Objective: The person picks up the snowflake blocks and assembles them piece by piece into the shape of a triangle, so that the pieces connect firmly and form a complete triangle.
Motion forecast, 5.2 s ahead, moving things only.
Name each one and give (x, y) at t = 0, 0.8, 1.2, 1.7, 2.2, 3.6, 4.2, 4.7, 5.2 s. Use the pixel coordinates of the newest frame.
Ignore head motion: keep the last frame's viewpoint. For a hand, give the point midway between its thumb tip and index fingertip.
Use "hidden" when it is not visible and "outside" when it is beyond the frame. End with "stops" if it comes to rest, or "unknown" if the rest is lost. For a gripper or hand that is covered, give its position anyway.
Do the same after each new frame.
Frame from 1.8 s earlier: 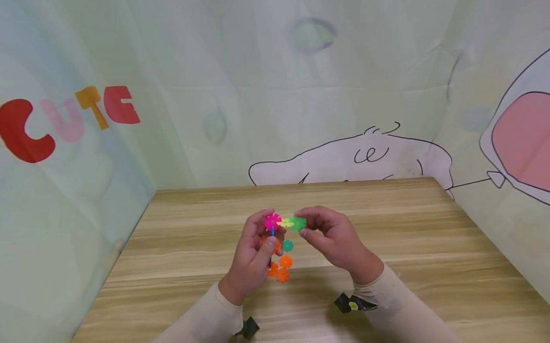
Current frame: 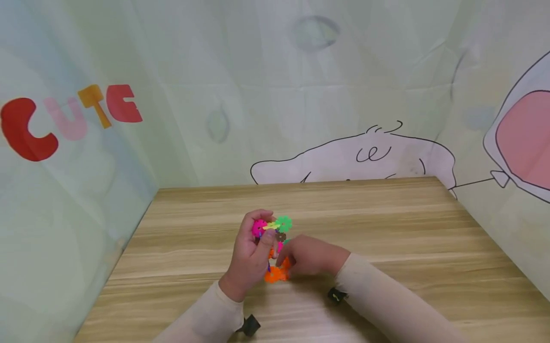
light green snowflake block: (284, 224) (283, 224) (282, 223) (284, 224) (286, 226) (291, 230) stops
orange snowflake block: (284, 274) (284, 274) (288, 257) (300, 232) (304, 227) (305, 229) stops
left hand: (264, 222) (265, 222) (264, 222) (264, 222) (267, 225) (274, 233) stops
right hand: (274, 269) (275, 270) (275, 252) (289, 231) (292, 226) (292, 231) stops

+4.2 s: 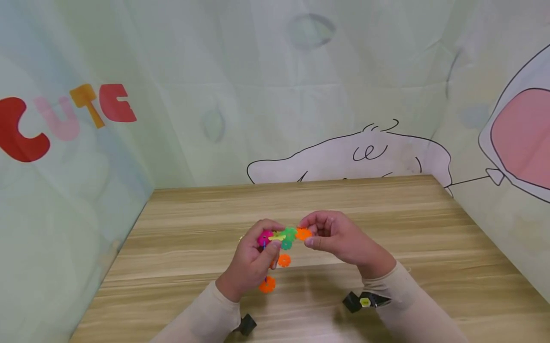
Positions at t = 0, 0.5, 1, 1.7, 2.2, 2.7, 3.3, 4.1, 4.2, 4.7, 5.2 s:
multicolored snowflake block assembly: (272, 242) (272, 242) (272, 242) (268, 238) stops
light green snowflake block: (289, 234) (289, 234) (288, 234) (283, 228) stops
orange snowflake block: (303, 233) (302, 233) (301, 233) (297, 226) (295, 226) (295, 225) (294, 225) (292, 223) (291, 223) (291, 223) (293, 227)
orange snowflake block: (284, 260) (284, 260) (284, 260) (284, 260) (284, 260) (284, 260) (284, 259) (296, 235) (300, 231) (306, 224) (306, 224)
left hand: (273, 236) (272, 235) (273, 235) (266, 230) stops
right hand: (291, 234) (291, 234) (288, 233) (285, 228) (273, 252) (275, 259) (273, 256) (285, 236) (288, 231) (294, 222) (293, 223)

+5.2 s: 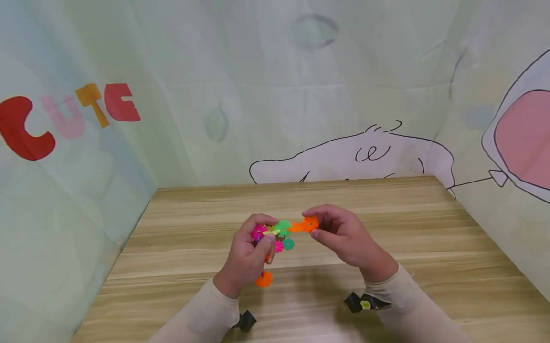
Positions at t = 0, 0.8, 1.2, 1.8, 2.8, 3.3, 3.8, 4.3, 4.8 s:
light green snowflake block: (283, 228) (283, 228) (283, 228) (281, 226) (279, 224) (279, 224) (278, 223) (275, 221) (273, 221)
orange snowflake block: (297, 227) (296, 227) (295, 228) (294, 224) (292, 223) (293, 222) (291, 221) (288, 219) (286, 220)
orange snowflake block: (310, 224) (309, 225) (307, 227) (307, 221) (305, 221) (305, 220) (303, 219) stops
teal snowflake block: (288, 244) (288, 244) (288, 244) (288, 244) (288, 244) (288, 244) (290, 244) (303, 227) (318, 216)
left hand: (265, 229) (267, 229) (265, 228) (265, 227) (263, 224) (263, 224) (262, 223) (259, 222) (257, 222)
right hand: (297, 223) (293, 225) (286, 226) (292, 218) (279, 239) (278, 246) (279, 246) (290, 228) (305, 217)

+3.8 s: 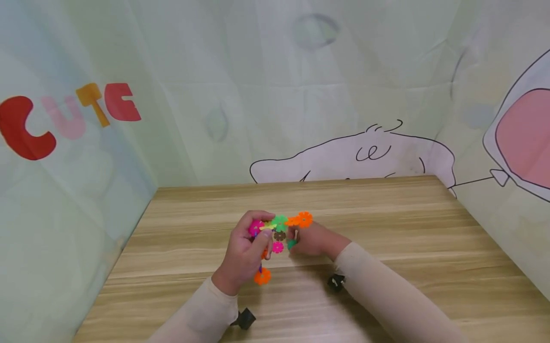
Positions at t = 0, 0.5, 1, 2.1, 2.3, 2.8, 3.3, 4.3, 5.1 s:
teal snowflake block: (291, 244) (304, 227) (319, 216) (320, 223) (320, 223) (322, 224) (321, 223) (319, 218) (319, 223)
right hand: (280, 246) (291, 227) (306, 217) (306, 224) (306, 225) (306, 226) (304, 224) (301, 219) (291, 226)

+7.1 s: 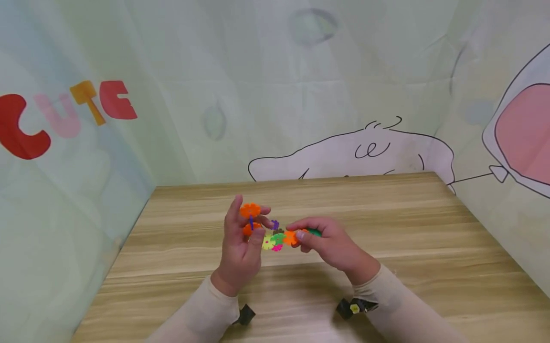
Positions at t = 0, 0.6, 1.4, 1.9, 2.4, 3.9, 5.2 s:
light green snowflake block: (278, 239) (276, 243) (273, 242) (274, 245) (275, 247) (274, 245) (277, 250)
orange snowflake block: (290, 238) (288, 241) (285, 241) (286, 245) (287, 247) (286, 245) (290, 251)
orange snowflake block: (299, 236) (297, 242) (296, 240) (298, 244) (299, 246) (298, 244) (302, 251)
teal snowflake block: (315, 233) (313, 234) (306, 242) (309, 245) (311, 247) (311, 245) (313, 253)
pink snowflake block: (277, 248) (277, 248) (277, 248) hidden hidden hidden (273, 206)
right hand: (282, 230) (280, 233) (283, 226) (289, 215) (272, 235) (272, 241) (262, 208)

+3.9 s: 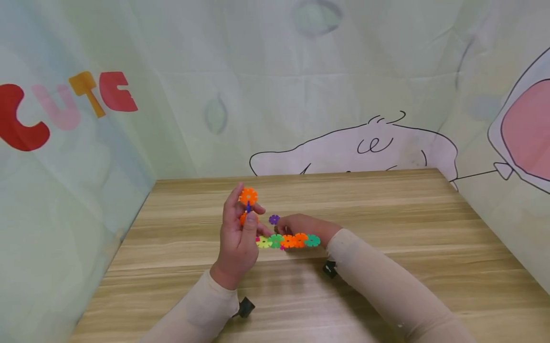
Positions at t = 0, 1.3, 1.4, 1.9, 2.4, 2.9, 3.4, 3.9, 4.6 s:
pink snowflake block: hidden (275, 202) (275, 202) (276, 204) (272, 204) (264, 198) stops
left hand: (240, 198) (251, 203) (252, 203) (255, 205) (252, 203) (243, 198) stops
right hand: (273, 237) (264, 204) (263, 204) (263, 205) (261, 201) (272, 203) (270, 224) (272, 228) (273, 229)

